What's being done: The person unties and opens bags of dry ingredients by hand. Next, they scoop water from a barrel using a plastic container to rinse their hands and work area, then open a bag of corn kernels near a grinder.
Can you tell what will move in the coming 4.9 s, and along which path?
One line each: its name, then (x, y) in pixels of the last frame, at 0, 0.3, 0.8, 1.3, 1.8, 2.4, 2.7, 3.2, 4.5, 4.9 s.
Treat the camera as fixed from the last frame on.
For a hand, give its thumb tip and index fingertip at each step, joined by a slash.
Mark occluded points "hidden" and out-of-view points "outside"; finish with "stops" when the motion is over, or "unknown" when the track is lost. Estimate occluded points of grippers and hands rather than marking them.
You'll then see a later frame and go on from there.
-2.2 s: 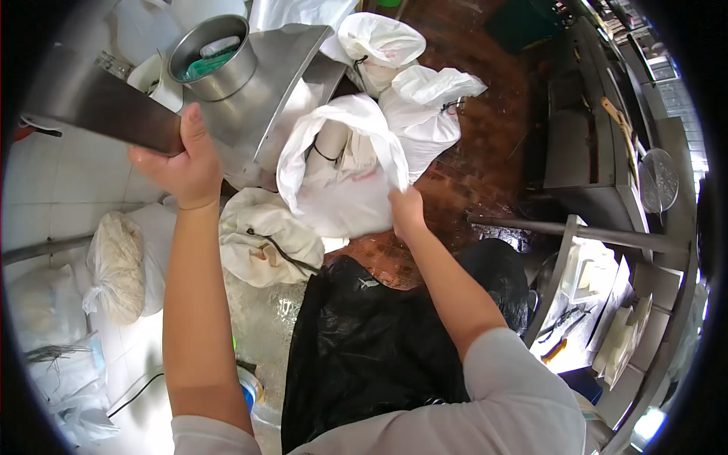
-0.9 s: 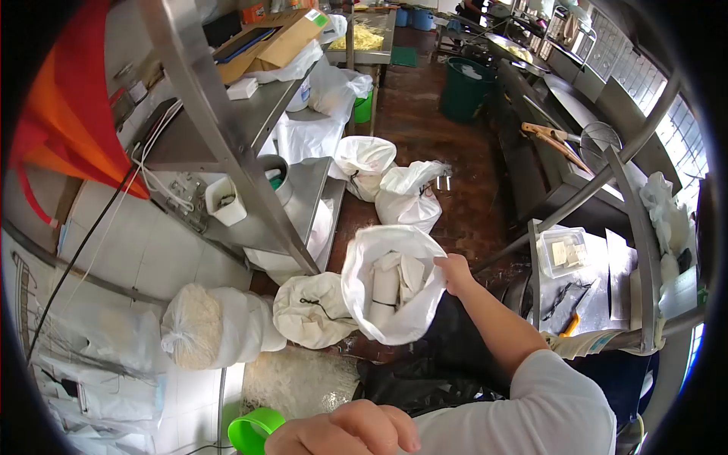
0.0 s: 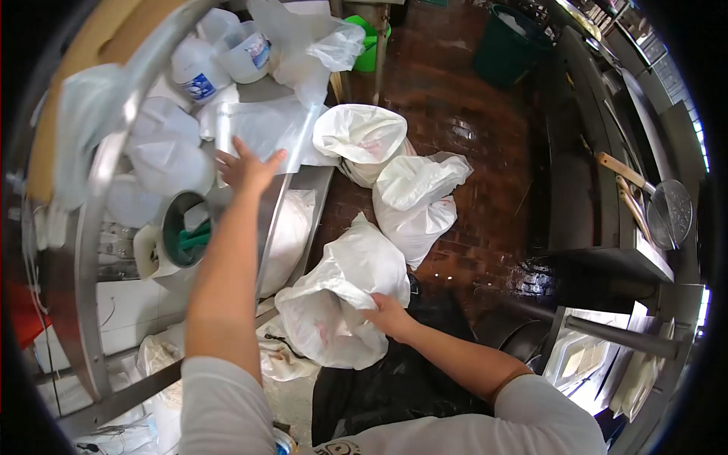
white corn starch sack with blue and red print: (345, 296) (348, 294) (307, 315) (346, 314) (353, 279) (335, 314) (352, 310) (373, 301) (402, 293) (410, 302)
translucent plastic bag: (267, 131) (281, 130) (363, 322) (317, 408) (306, 379) (317, 312) hidden hidden hidden hidden
left hand: (281, 154)/(230, 138) (270, 149)/(239, 145) (355, 414)/(355, 385) (292, 437)/(289, 411) (280, 408)/(282, 389) (348, 302)/(338, 300) (318, 351)/(292, 342) (383, 368)/(381, 352) (336, 271)/(330, 261) (385, 277)/(375, 274)
right hand: (361, 311)/(363, 304) (374, 310)/(374, 305) (372, 259)/(349, 264) outside/(289, 445) (353, 341)/(361, 323) (369, 343)/(372, 331) (399, 309)/(401, 300) (384, 326)/(395, 312) (493, 334)/(464, 321) (420, 344)/(429, 320)

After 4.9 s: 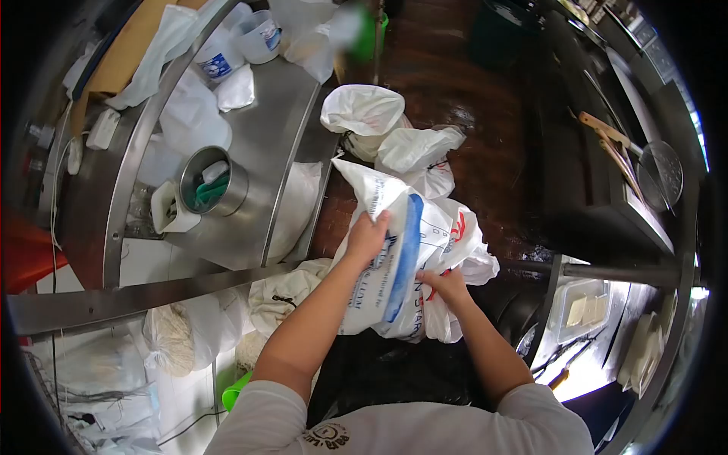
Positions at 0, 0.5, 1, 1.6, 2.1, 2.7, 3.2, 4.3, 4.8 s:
white corn starch sack with blue and red print: (412, 256) (398, 206) (359, 119) (317, 124) stops
cream sack with red print: (284, 296) (284, 296) (284, 296) (284, 296) (284, 296) (284, 296) (284, 296) (271, 370) (344, 410)
black tie cord: (284, 300) (284, 300) (284, 300) (284, 300) (284, 300) (304, 316) (287, 304) hidden (428, 410)
left hand: (386, 210)/(377, 214) (335, 159)/(314, 144) (298, 167)/(274, 144) (299, 166)/(276, 144) (298, 168)/(276, 145) (324, 361)/(318, 351) (276, 345)/(275, 347) (300, 373)/(308, 371) (359, 391)/(358, 390)
right hand: (422, 276)/(429, 257) (426, 216)/(426, 206) (357, 106)/(363, 102) (289, 111)/(289, 110) (337, 173)/(338, 178) (330, 333)/(332, 322) (298, 315)/(299, 308) (321, 321)/(317, 314) (417, 377)/(410, 365)

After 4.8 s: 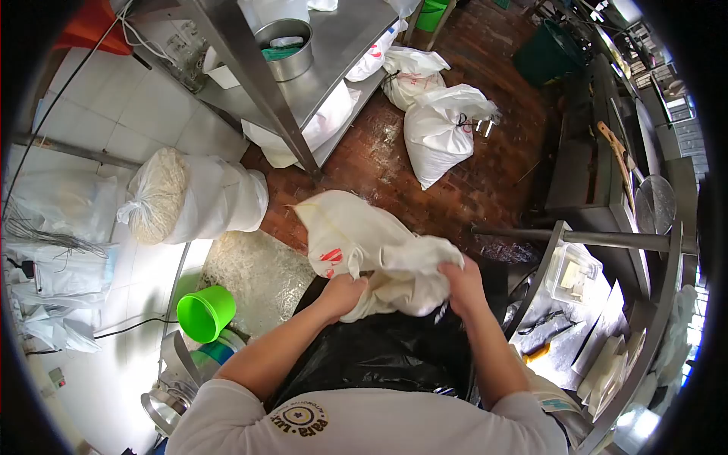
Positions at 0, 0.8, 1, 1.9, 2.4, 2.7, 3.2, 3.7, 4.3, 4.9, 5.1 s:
black tie cord: (441, 309) hidden hidden outside outside outside outside (415, 442) outside outside (441, 444)
left hand: (365, 279)/(358, 285) (327, 268)/(331, 272) (321, 271)/(323, 273) outside/(423, 442) outside outside (423, 453)/(420, 448) (422, 419)/(417, 418) (491, 448)/(477, 454) (503, 432)/(505, 428) (498, 404)/(493, 404)
right hand: (437, 266)/(432, 253) (405, 265)/(404, 260) (402, 267)/(408, 262) outside outside outside outside outside outside outside outside

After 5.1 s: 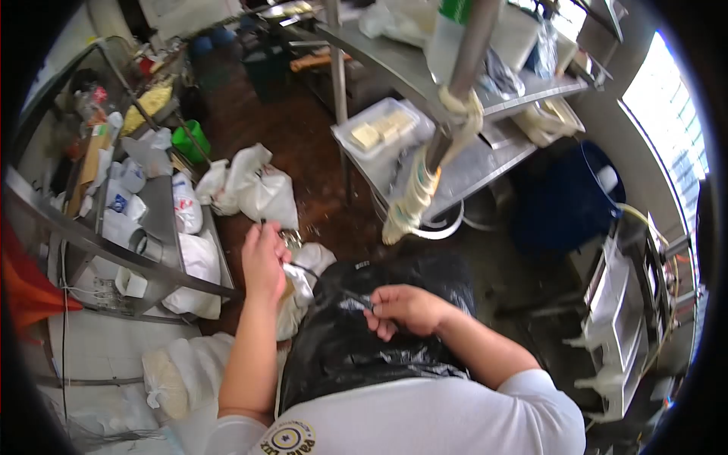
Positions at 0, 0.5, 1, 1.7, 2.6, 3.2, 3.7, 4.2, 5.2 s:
cream sack with red print: (301, 284) (301, 284) (301, 284) (290, 266) (290, 259) (290, 263) (268, 268) (284, 256) (274, 261)
black tie cord: (324, 284) (271, 248) hidden hidden (290, 251) hidden hidden (291, 274) (296, 267)
left hand: (269, 223)/(275, 227) (230, 228)/(239, 234) (255, 336)/(257, 341) (283, 274)/(285, 268) (282, 278)/(292, 268) (271, 259)/(271, 258) (313, 290)/(314, 290) (298, 265)/(297, 269) (290, 272)/(293, 268)
right hand: (374, 309)/(371, 314) (306, 270)/(297, 269) (359, 327)/(372, 325) (298, 270)/(300, 253) (294, 266)/(295, 268) (299, 271)/(301, 267) (281, 279)/(283, 276) (292, 275)/(293, 272) (294, 274)/(296, 276)

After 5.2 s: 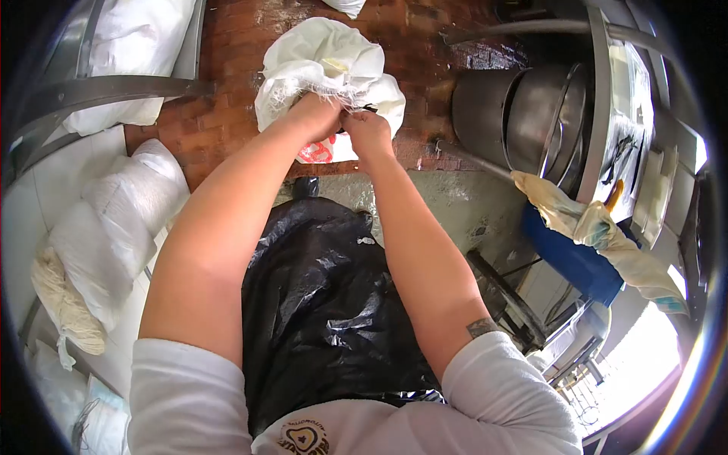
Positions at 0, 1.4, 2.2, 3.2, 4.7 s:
cream sack with red print: (328, 85) (337, 70) (306, 75) (311, 76) (314, 155)
black tie cord: (358, 110) (352, 134) (337, 118) (333, 127) hidden
left hand: (341, 115)/(348, 108) (371, 107)/(363, 110) (325, 112)/(323, 112) (313, 122)/(309, 121) unknown
right hand: (345, 121)/(346, 127) (351, 124)/(345, 124) (337, 107)/(334, 113) (339, 131)/(336, 137) (338, 189)/(344, 180)

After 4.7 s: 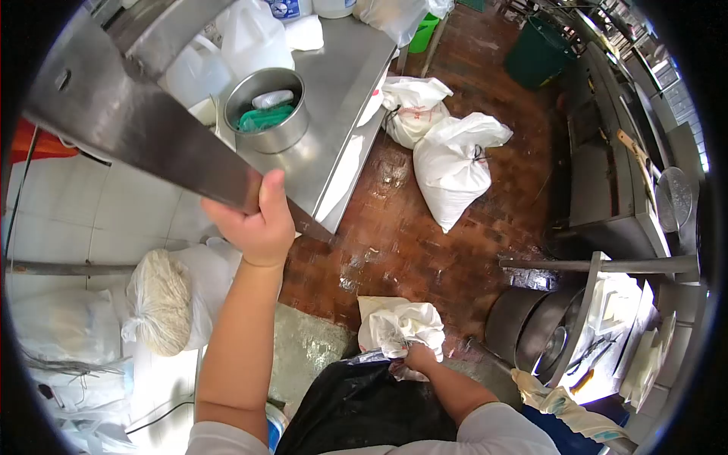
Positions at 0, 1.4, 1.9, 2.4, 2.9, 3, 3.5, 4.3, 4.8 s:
cream sack with red print: (400, 332) outside hidden hidden hidden hidden hidden hidden hidden
left hand: (272, 175)/(229, 164) outside outside outside outside outside (585, 450)/(584, 446) (591, 450)/(589, 447) outside/(581, 454)
right hand: (407, 357)/(410, 353) outside outside outside outside outside (610, 447)/(607, 449) (603, 439)/(607, 432) (603, 430)/(602, 431)

